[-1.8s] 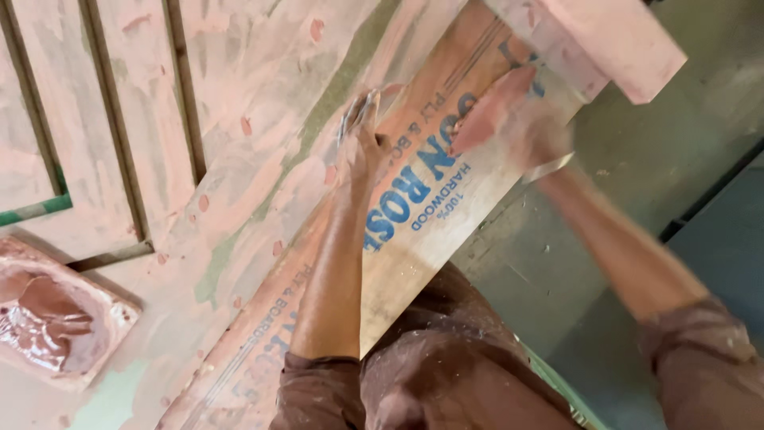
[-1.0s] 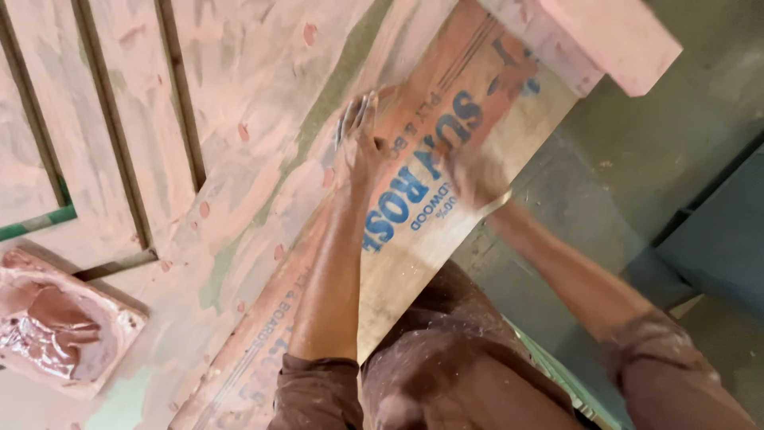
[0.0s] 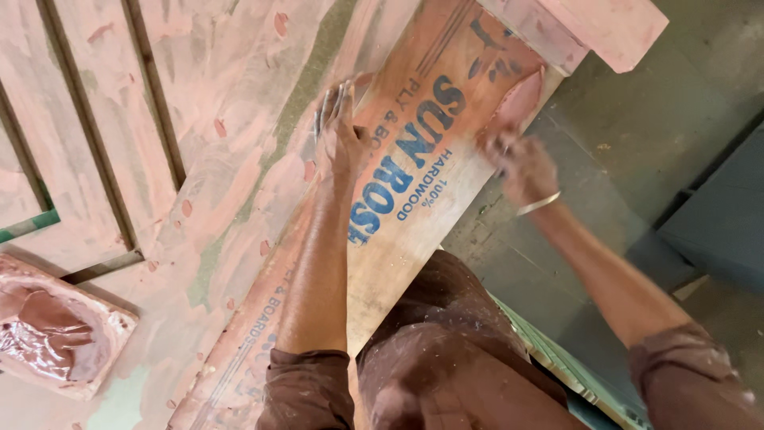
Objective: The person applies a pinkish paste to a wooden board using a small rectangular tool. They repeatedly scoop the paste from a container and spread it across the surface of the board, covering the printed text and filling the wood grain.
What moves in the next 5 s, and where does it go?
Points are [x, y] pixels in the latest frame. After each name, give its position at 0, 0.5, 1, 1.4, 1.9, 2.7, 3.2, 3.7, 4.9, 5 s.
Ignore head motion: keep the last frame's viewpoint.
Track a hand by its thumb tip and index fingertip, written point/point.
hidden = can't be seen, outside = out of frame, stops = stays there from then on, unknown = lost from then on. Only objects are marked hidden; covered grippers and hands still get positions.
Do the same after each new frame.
small rectangular putty scraper: [494, 146] [512, 127] [537, 124] [515, 125] [454, 216] [479, 170] [305, 242] [79, 325] [91, 372] [111, 365]
left hand: [351, 129]/[346, 86] [353, 131]/[347, 90] [352, 132]/[348, 90] [351, 135]/[346, 93] [354, 135]/[349, 95] [333, 293]/[320, 266] [202, 354]/[160, 350] [124, 367]/[94, 376] [135, 369]/[107, 390] [134, 371]/[109, 392]
right hand: [505, 163]/[491, 146] [528, 132]/[525, 125] [545, 146]/[543, 131] [531, 131]/[527, 123] [464, 226]/[456, 214] [476, 156]/[487, 168] [308, 244]/[317, 249] [100, 329]/[78, 326] [97, 371]/[92, 370] [110, 362]/[109, 362]

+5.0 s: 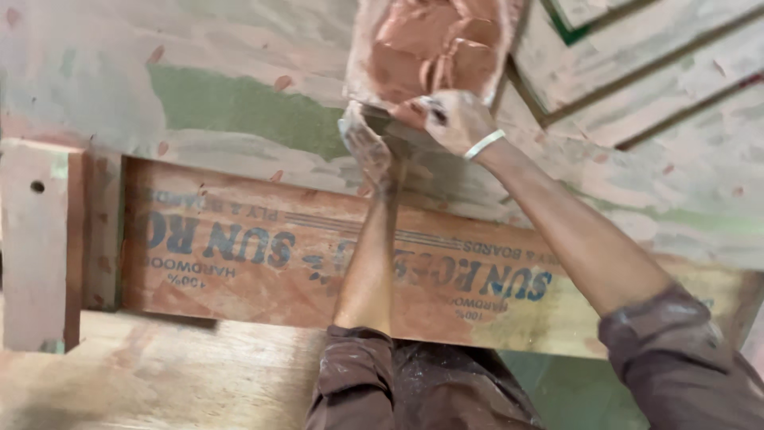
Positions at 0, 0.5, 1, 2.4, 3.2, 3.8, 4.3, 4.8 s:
small rectangular putty scraper: [418, 112] [652, 324] [637, 312] [722, 314] [615, 312] [613, 304] [514, 280] [673, 326]
left hand: [386, 128]/[353, 106] [517, 254]/[529, 227] [545, 289]/[560, 265] [581, 287]/[602, 260] [567, 284]/[596, 257] [501, 275]/[523, 249] [472, 272]/[494, 243] [510, 310]/[536, 286]
right hand: [430, 114]/[419, 108] [655, 334]/[644, 313] [641, 319]/[648, 313] [727, 313]/[726, 312] [622, 318]/[624, 307] [605, 307]/[606, 305] [512, 291]/[511, 283] [668, 342]/[678, 331]

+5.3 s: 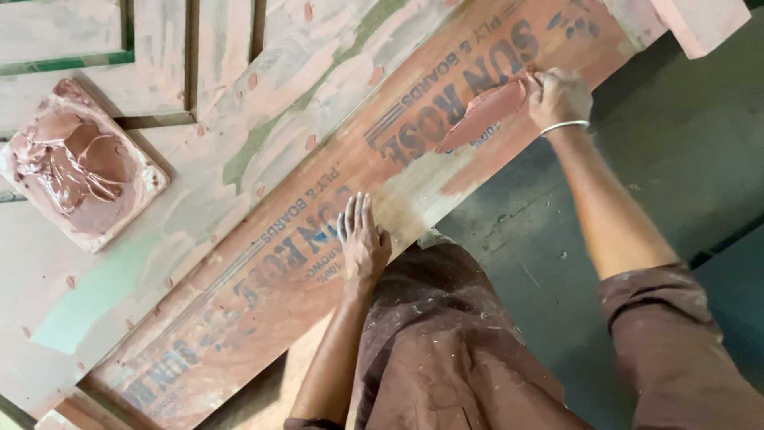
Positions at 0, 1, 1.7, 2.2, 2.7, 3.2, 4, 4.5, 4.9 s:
small rectangular putty scraper: [534, 86] [418, 175] [413, 166] [390, 224] [345, 253] [325, 237] [426, 209] [328, 297] [390, 258]
left hand: [380, 229]/[365, 196] [342, 263]/[324, 234] [319, 278]/[301, 251] [325, 283]/[308, 258] [318, 290]/[299, 267] [309, 297]/[287, 275] [330, 285]/[316, 260] [324, 295]/[296, 270] [323, 294]/[302, 268]
right hand: [529, 84]/[530, 79] [432, 185]/[421, 178] [411, 168]/[407, 162] [388, 226]/[391, 216] [350, 260]/[344, 262] [321, 234]/[330, 231] [427, 221]/[424, 213] [333, 294]/[333, 292] [401, 264]/[386, 249]

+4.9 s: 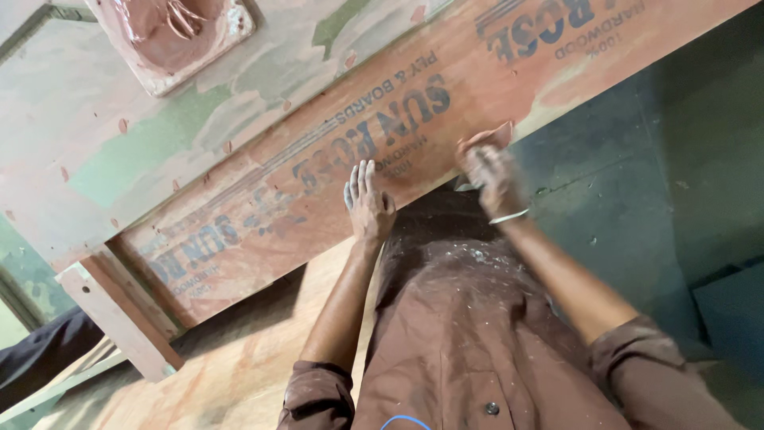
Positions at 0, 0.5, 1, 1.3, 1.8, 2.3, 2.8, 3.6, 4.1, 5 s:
small rectangular putty scraper: [473, 160] [514, 135] [544, 107] [555, 106] [588, 71] [588, 91] [608, 86] [379, 68] [208, 23] [155, 280]
left hand: [383, 196]/[369, 162] [385, 192]/[371, 159] [416, 155]/[412, 119] [442, 148]/[441, 114] [449, 147]/[450, 113] [452, 151]/[455, 116] [446, 157]/[449, 123] [347, 179]/[322, 158] [279, 188]/[252, 175] [251, 266]/[228, 271]
right hand: [484, 169]/[471, 149] [506, 137]/[504, 126] [547, 108]/[537, 102] [551, 112]/[540, 103] [592, 64]/[598, 70] [592, 96]/[591, 82] [602, 102]/[601, 95] [385, 65]/[380, 57] [225, 30]/[202, 25] [152, 266]/[149, 272]

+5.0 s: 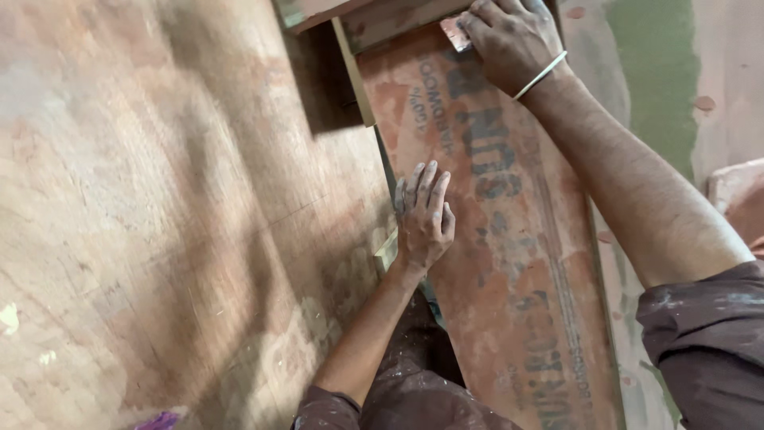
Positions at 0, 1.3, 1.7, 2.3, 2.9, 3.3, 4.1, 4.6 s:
small rectangular putty scraper: [458, 32] [462, 337] outside outside outside outside outside outside
left hand: [443, 203]/[445, 171] [429, 274]/[426, 249] [515, 413]/[537, 402] outside outside outside [558, 415]/[590, 417] [541, 407]/[572, 402]
right hand: [485, 40]/[474, 28] [469, 343]/[464, 332] outside outside outside outside outside outside

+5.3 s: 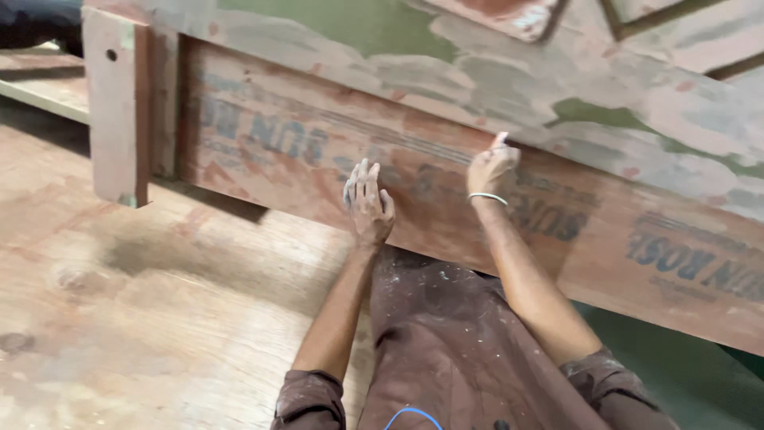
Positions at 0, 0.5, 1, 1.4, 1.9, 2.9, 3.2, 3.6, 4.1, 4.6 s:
small rectangular putty scraper: [499, 143] [317, 82] [212, 83] [383, 143] [373, 150] [266, 96] [253, 60] [363, 126] [398, 181] [526, 240]
left hand: [381, 192]/[375, 165] [301, 186]/[278, 168] [295, 185]/[274, 170] [278, 148]/[253, 130] [240, 39]/[204, 31] [268, 165]/[265, 138] [238, 91]/[209, 54] [203, 159]/[188, 132] [271, 256]/[298, 209] [455, 352]/[493, 268]
right hand: [486, 150]/[489, 139] [307, 80]/[313, 81] [227, 86]/[223, 80] [397, 142]/[378, 137] [381, 155]/[369, 145] [263, 92]/[262, 91] [255, 57]/[251, 53] [364, 123]/[360, 119] [403, 175]/[384, 168] [548, 240]/[509, 217]

